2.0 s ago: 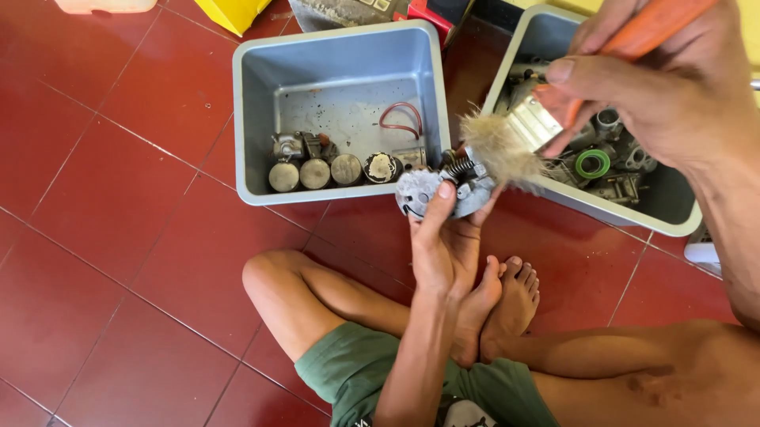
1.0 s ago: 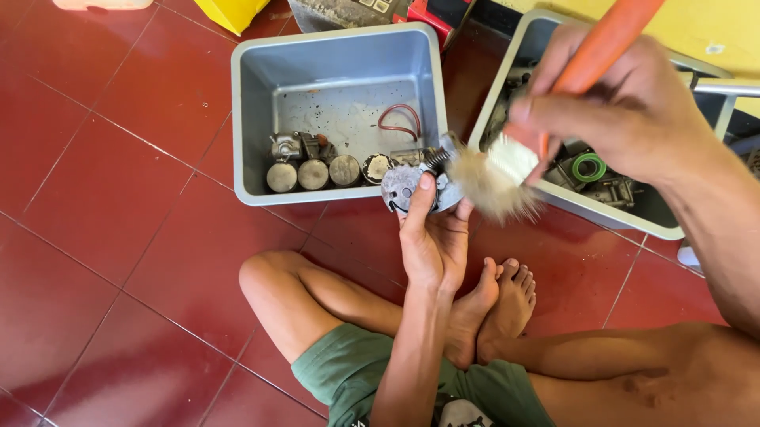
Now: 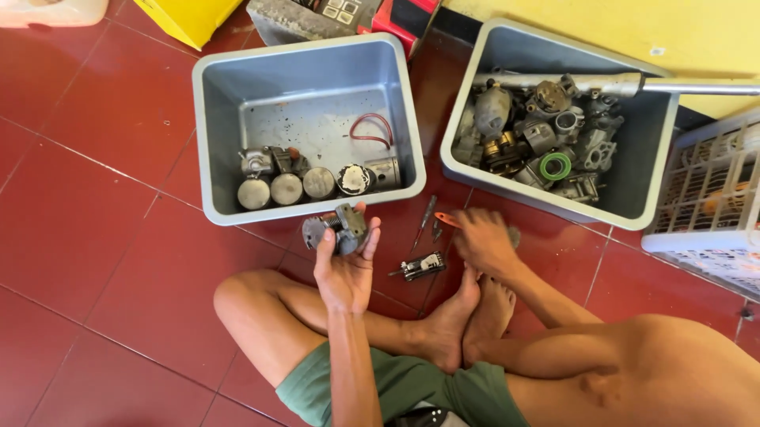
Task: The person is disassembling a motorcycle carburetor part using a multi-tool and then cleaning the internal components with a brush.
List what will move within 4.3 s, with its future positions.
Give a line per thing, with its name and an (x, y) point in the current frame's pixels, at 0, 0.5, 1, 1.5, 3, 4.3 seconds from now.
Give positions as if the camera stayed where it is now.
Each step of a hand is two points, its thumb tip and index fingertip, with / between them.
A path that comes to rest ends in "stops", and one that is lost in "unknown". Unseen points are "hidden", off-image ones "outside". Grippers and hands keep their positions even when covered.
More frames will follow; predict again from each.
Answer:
gray carburetor part with round cam and spring: (336, 230) (343, 227) (343, 224) (348, 177) (379, 129) (378, 135)
small metal screw: hidden hidden hidden hidden (479, 116) (466, 125)
left hand: (328, 231)/(329, 212) (333, 229)/(335, 210) (335, 225)/(336, 205) (340, 176)/(362, 144) (393, 110)/(375, 85) (387, 116)/(377, 89)
right hand: (457, 235)/(456, 215) (438, 239)/(439, 222) (441, 240)/(441, 236) (493, 123)/(500, 118) (498, 97)/(478, 94) (486, 111)/(477, 120)

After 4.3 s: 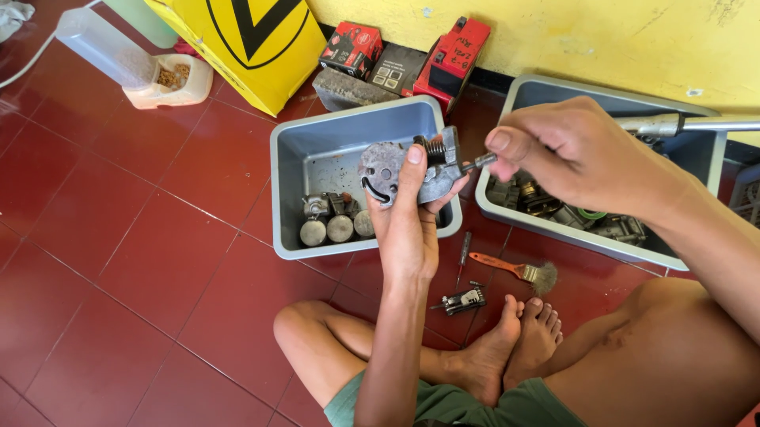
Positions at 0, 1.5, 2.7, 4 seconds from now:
gray carburetor part with round cam and spring: (410, 171) (420, 209) (425, 216) (405, 196)
small metal screw: (480, 161) hidden hidden (477, 188)
left hand: (416, 156)/(410, 135) (389, 195)/(431, 183) (403, 202)/(420, 195) (414, 185)/(411, 160)
right hand: (494, 150)/(490, 157) (461, 248)/(427, 193) (528, 271)/(522, 253) (485, 168)/(481, 149)

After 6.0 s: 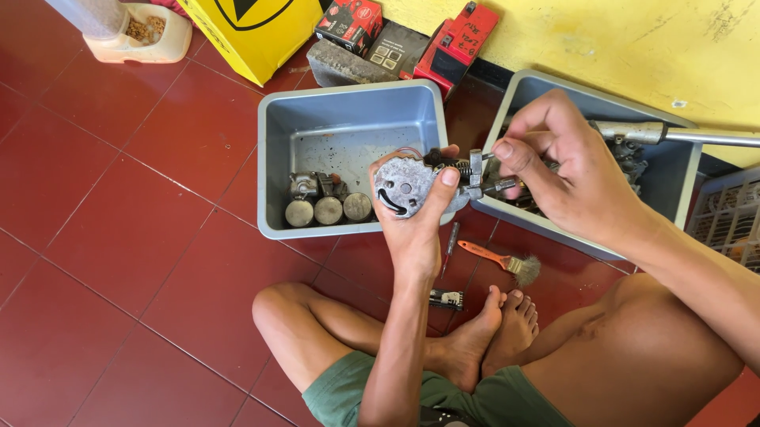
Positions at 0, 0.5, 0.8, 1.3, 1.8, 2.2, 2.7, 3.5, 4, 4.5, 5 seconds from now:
small metal screw: (502, 184) (506, 194) (500, 191) (483, 193) (482, 186) (472, 183) (481, 183) hidden hidden hidden hidden
small metal screw: (490, 155) (494, 163) (522, 157) (569, 146) hidden hidden hidden hidden (514, 175) (487, 185) (483, 184)
left hand: (454, 180)/(412, 156) (462, 190)/(414, 166) (467, 192)/(410, 171) (431, 186)/(408, 153) (430, 172)/(419, 156) (427, 170)/(424, 156) (428, 173)/(423, 159) (424, 172)/(419, 157) (416, 176)/(439, 164) (426, 178)/(428, 166) (430, 179)/(427, 165)
right hand: (500, 155)/(516, 140) (501, 156)/(509, 177) (502, 164)/(518, 192) (551, 160)/(547, 166) (498, 182)/(488, 174) (486, 184)/(492, 184) (481, 206)/(484, 182) (503, 160)/(507, 183) (505, 192)/(496, 179) (499, 190)/(487, 178) (500, 194)/(499, 177)

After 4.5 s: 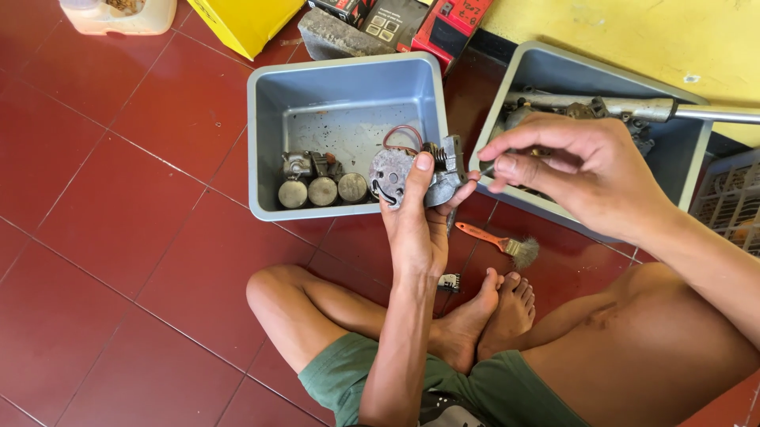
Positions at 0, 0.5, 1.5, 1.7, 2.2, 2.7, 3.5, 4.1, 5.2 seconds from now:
gray carburetor part with round cam and spring: (416, 176) (417, 175) (429, 179) (430, 179) (409, 176) (389, 173) (377, 155) (397, 131) (386, 138)
folding multi-tool: (448, 282) (448, 282) (448, 282) (448, 282) (448, 282) (437, 274) (537, 183) (619, 157) (585, 151)
small metal screw: (488, 170) (483, 168) (488, 181) (488, 182) (471, 173) (446, 163) (435, 144) (467, 133) (464, 131)
left hand: (422, 162)/(424, 148) (427, 163)/(424, 147) (441, 166)/(431, 149) (443, 166)/(431, 150) (419, 165)/(413, 150) (393, 157)/(386, 163) (379, 140)/(379, 128) (405, 119)/(409, 108) (412, 122)/(379, 101)
right hand: (501, 175)/(488, 162) (502, 179)/(501, 161) (502, 177)/(506, 188) (501, 181)/(516, 194) (568, 102)/(548, 134) (440, 301)/(444, 268) (553, 199)/(532, 177) (580, 169)/(593, 99) (574, 110)/(559, 109)

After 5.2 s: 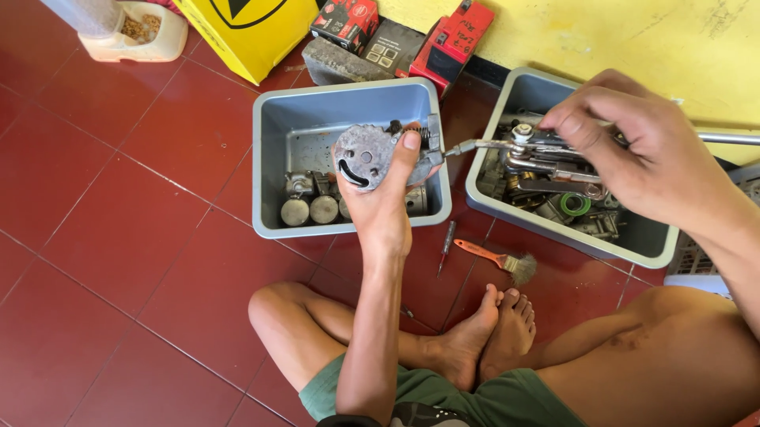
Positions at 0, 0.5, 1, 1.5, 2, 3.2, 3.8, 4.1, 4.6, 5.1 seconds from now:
gray carburetor part with round cam and spring: (387, 155) (391, 160) (394, 168) (390, 171) (391, 172) (382, 185) (393, 188) (391, 190) (376, 191) (380, 194)
folding multi-tool: (558, 160) (571, 152) (556, 187) (551, 173) (549, 171) (543, 175) (543, 190) (538, 188) (521, 182) (519, 193)
small metal screw: (460, 148) (463, 164) (469, 173) (463, 177) (460, 182) (451, 188) (457, 203) (451, 201) (438, 189) (440, 189)
left hand: (411, 140)/(380, 122) (416, 151)/(387, 132) (423, 161)/(389, 141) (419, 165)/(386, 145) (419, 167)/(384, 151) (410, 181)/(369, 164) (420, 185)/(382, 165) (408, 178)/(390, 165) (395, 180)/(370, 168) (401, 181)/(377, 168)
right hand: (561, 128)/(548, 127) (552, 174)/(534, 129) (545, 220)/(526, 166) (539, 171)/(514, 165) (527, 206)/(523, 141) (542, 203)/(516, 175) (531, 162)/(511, 161) (537, 222)/(518, 173) (510, 188)/(501, 182) (527, 228)/(502, 171)

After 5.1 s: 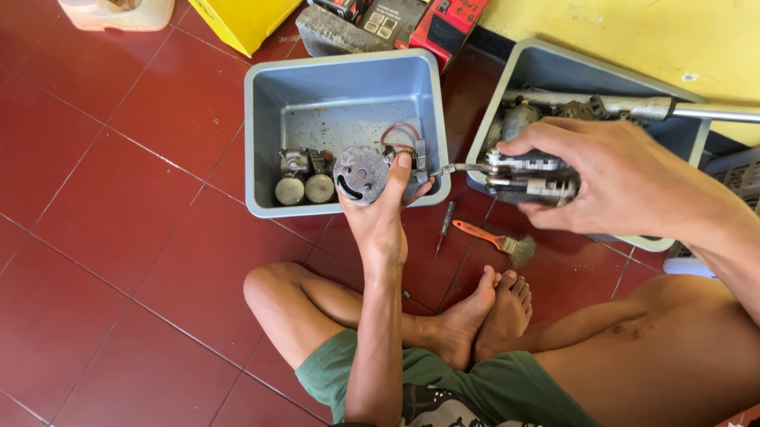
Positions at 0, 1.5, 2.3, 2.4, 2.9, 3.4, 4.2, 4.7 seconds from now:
folding multi-tool: (532, 177) (543, 191) (521, 177) (520, 162) (537, 212) (545, 177) (528, 137) (535, 139)
small metal screw: (444, 170) (443, 190) (446, 195) (443, 192) (449, 199) (434, 185) stops
left hand: (404, 161)/(378, 146) (403, 175)/(378, 157) (405, 169)/(391, 154) (400, 168)/(390, 156) (409, 185)/(367, 157) (389, 172)/(365, 154) (390, 173)/(379, 163) (391, 174)/(379, 160)
right hand: (534, 213)/(511, 151) (521, 192)/(499, 176) (518, 189)/(497, 173) (525, 164)/(475, 170) (508, 218)/(472, 199) (538, 197)/(515, 146) (538, 126)/(539, 69) (550, 178)/(566, 100)

